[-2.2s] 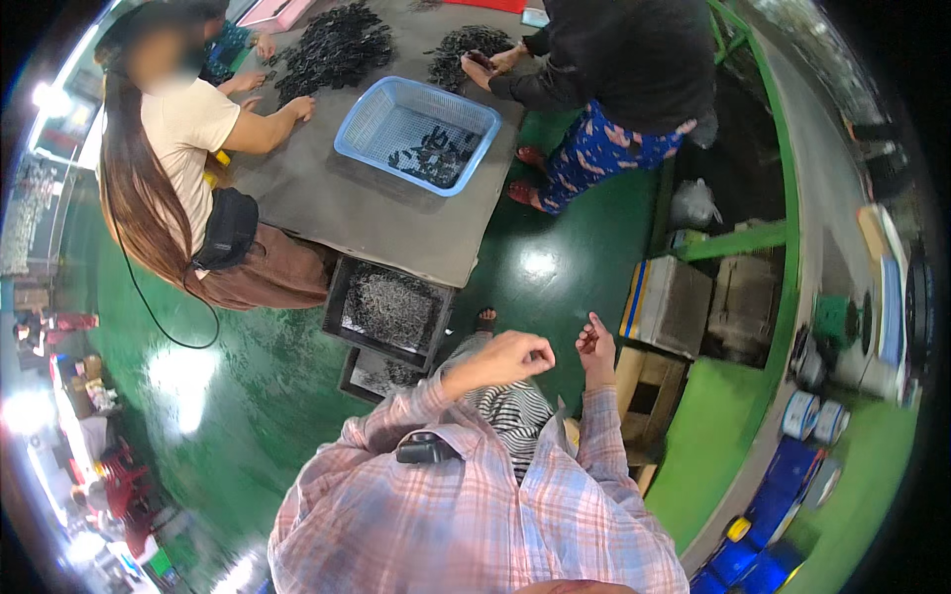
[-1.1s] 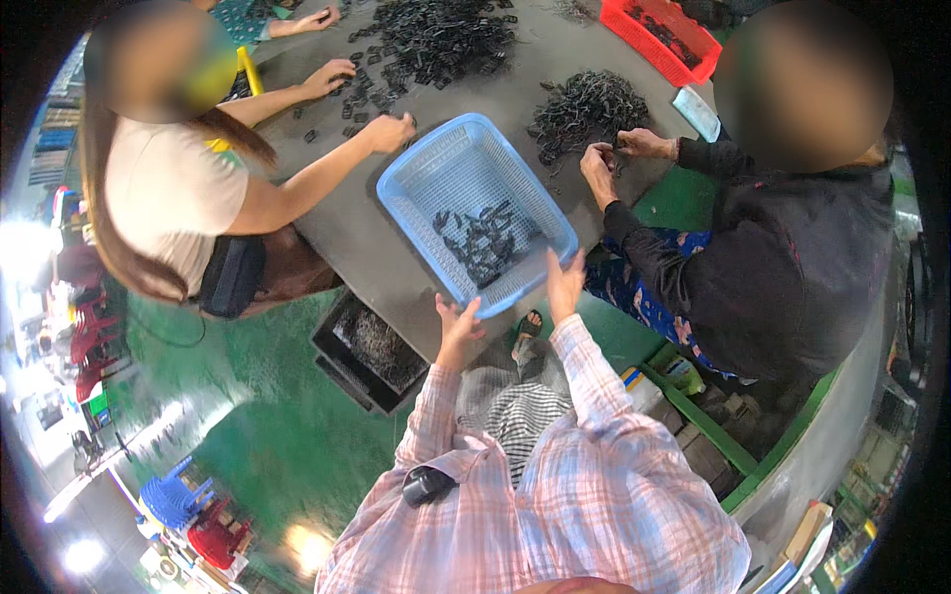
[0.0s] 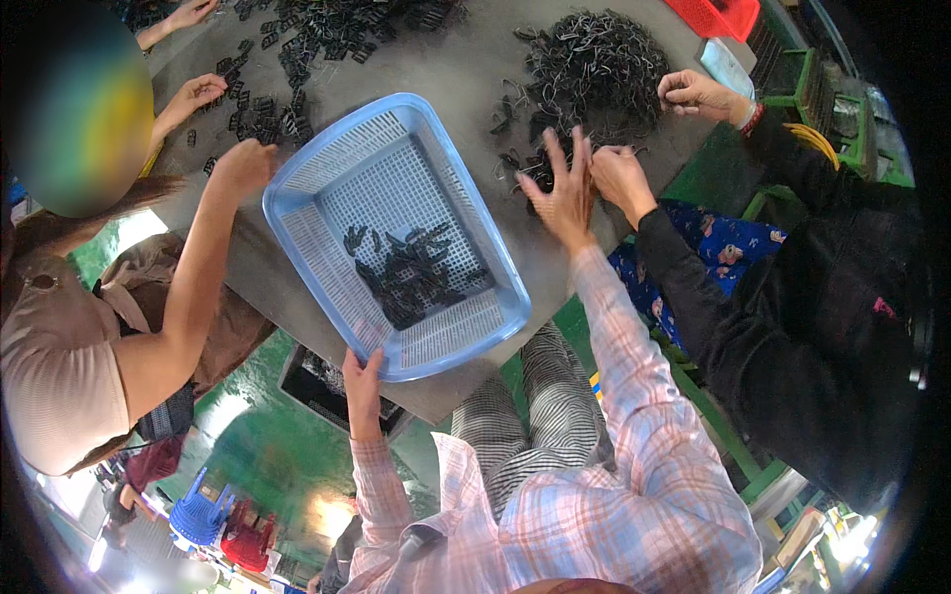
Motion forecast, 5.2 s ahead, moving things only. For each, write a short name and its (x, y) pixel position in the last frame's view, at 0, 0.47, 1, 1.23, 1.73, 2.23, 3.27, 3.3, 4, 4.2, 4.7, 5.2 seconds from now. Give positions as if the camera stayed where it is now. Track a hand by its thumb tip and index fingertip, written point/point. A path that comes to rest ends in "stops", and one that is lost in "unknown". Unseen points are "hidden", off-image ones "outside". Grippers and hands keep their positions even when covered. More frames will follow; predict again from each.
blue plastic basket: (397, 238) (396, 233) (399, 234) (399, 239) (387, 227) (357, 268) (377, 289) stops
small heap of metal hooks and black clips: (541, 166) (541, 155) (538, 163) (537, 164) (549, 205) (528, 200) (528, 239) (528, 239) (532, 234) (537, 237) (529, 243) (529, 243)
left hand: (377, 351)/(367, 330) (375, 350)/(369, 335) (379, 352)/(370, 335) (380, 352)/(370, 335) (356, 346)/(349, 333) (331, 379)/(318, 370) (507, 283)/(510, 264) (506, 286)/(510, 267) (528, 234)/(522, 211) (529, 224)/(524, 212) (509, 276)/(506, 262) (504, 240)/(499, 231)
right hand: (525, 175)/(549, 134) (555, 117)/(554, 97) (534, 114)/(533, 97) (564, 151)/(554, 124) (528, 239)/(532, 197) (545, 202)/(552, 172) (572, 217)/(573, 207) (574, 211)/(578, 202) (557, 226)/(559, 206) (542, 226)/(541, 206) (569, 214)/(569, 193) (506, 217)/(513, 200)

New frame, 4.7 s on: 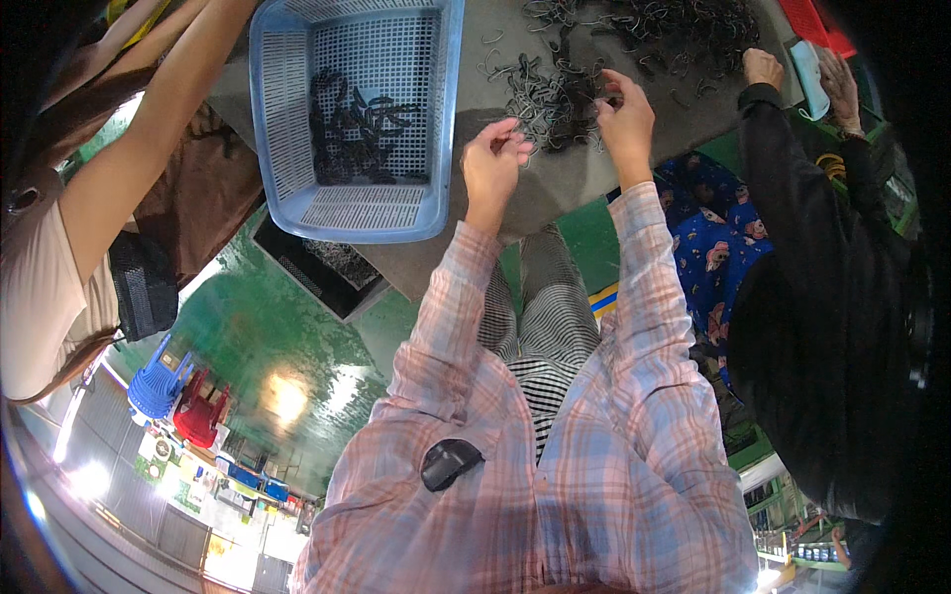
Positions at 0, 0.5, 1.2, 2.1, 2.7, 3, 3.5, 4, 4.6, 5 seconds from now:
left hand: (516, 138)/(516, 124) (521, 99)/(517, 90) (528, 143)/(524, 116) (324, 194)/(317, 197) (317, 239)/(320, 234) (338, 259)/(332, 252) (534, 152)/(540, 144) (512, 82)/(508, 67) (525, 86)/(522, 82) (528, 99)/(527, 83)
right hand: (599, 96)/(605, 74) (529, 80)/(539, 68) (568, 76)/(564, 70) (572, 109)/(571, 97) (572, 122)/(570, 110) (578, 129)/(577, 123) (600, 115)/(590, 117) (600, 102)/(595, 90) (563, 80)/(577, 77) (580, 94)/(580, 101)

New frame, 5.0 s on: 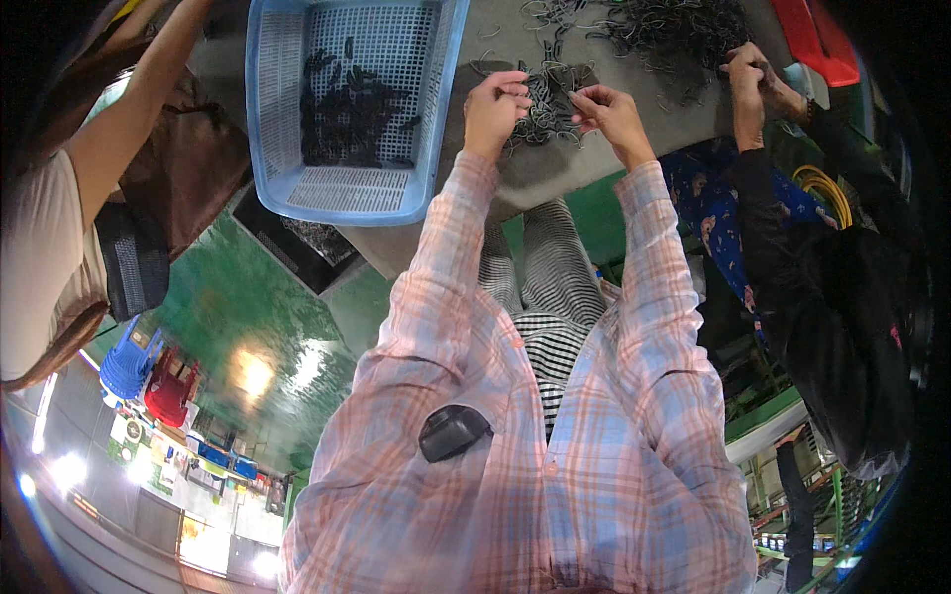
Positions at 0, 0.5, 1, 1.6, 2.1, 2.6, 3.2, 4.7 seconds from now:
left hand: (521, 91)/(522, 75) (526, 81)/(520, 76) (496, 102)/(499, 91) (504, 138)/(489, 135) (501, 137)/(488, 133) (487, 120)/(476, 113) (370, 137)/(356, 136) (510, 145)/(508, 135)
right hand: (572, 91)/(571, 97) (581, 105)/(577, 104) (544, 159)/(524, 140) (545, 109)/(555, 108) (517, 121)/(527, 108) (512, 124)/(518, 108) (476, 91)/(491, 78) (527, 73)/(520, 58)

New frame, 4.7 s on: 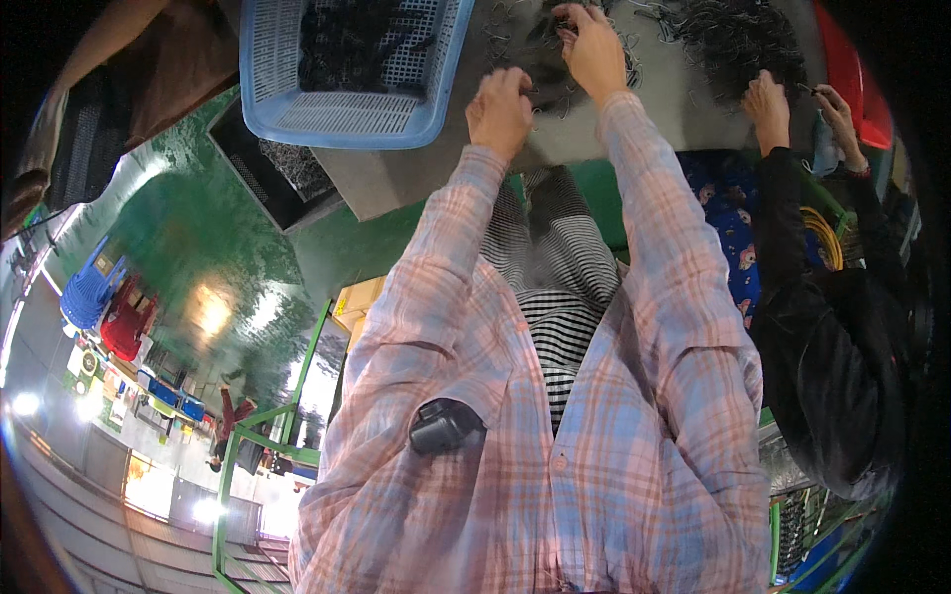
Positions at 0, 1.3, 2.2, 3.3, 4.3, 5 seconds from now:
small heap of metal hooks and black clips: (572, 52) (604, 42) stops
left hand: (524, 100)/(526, 89) (534, 51)/(539, 48) (494, 36)/(507, 45) (557, 87)/(562, 26) (516, 38)/(513, 25) (504, 88)/(508, 65)
right hand: (563, 30)/(559, 14) (606, 57)/(604, 57) (567, 77)/(567, 69) (596, 106)/(612, 82) (538, 81)/(546, 72) (529, 111)/(545, 99)

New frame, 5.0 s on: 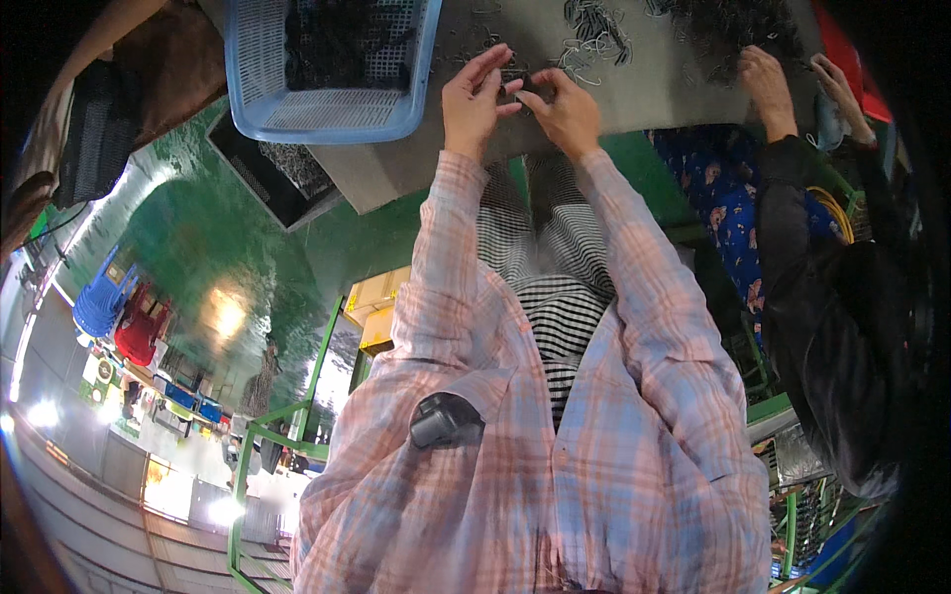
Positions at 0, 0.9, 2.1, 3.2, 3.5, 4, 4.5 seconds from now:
small heap of metal hooks and black clips: (594, 33) (594, 33) (594, 33) (594, 33) (594, 33) (592, 18) (563, 37)
left hand: (497, 71)/(500, 49) (522, 76)/(526, 56) (523, 99)/(527, 81) (375, 49)/(366, 36) (396, 45)/(389, 14) (584, 27)/(576, 8) (540, 60)/(537, 35)
right hand: (526, 94)/(542, 82) (542, 67)/(537, 68) (613, 122)/(600, 119) (419, 46)/(430, 29) (560, 40)/(571, 26) (580, 35)/(595, 28) (583, 46)/(591, 34)

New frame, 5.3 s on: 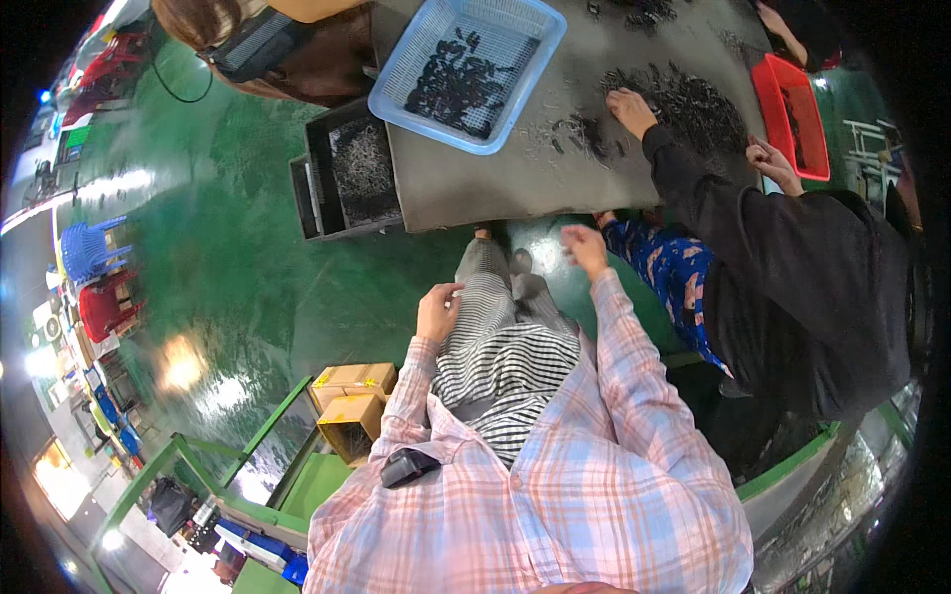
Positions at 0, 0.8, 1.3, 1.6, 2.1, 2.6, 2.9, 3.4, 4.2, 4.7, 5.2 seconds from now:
small heap of metal hooks and black clips: (580, 135) (580, 135) (580, 135) (580, 135) (568, 144) (582, 149) (573, 133) (563, 101) (563, 101) (563, 101) (557, 137)
left hand: (457, 298)/(461, 284) (368, 229)/(350, 236) (370, 234)/(354, 233) (355, 276)/(360, 279) (550, 146)/(550, 137) (551, 148)/(554, 132) (565, 133)/(569, 128) (551, 145)/(547, 142) (528, 172)/(534, 161) (533, 148)/(548, 152) (506, 102)/(516, 91)
right hand: (565, 237)/(562, 231) (422, 295)/(423, 296) (373, 292)/(375, 292) (484, 242)/(483, 242) (562, 165)/(568, 159) (591, 152)/(601, 155) (571, 140)/(586, 141) (583, 148)/(589, 148) (586, 136)/(588, 133) (543, 168)/(542, 157) (549, 167)/(556, 167)

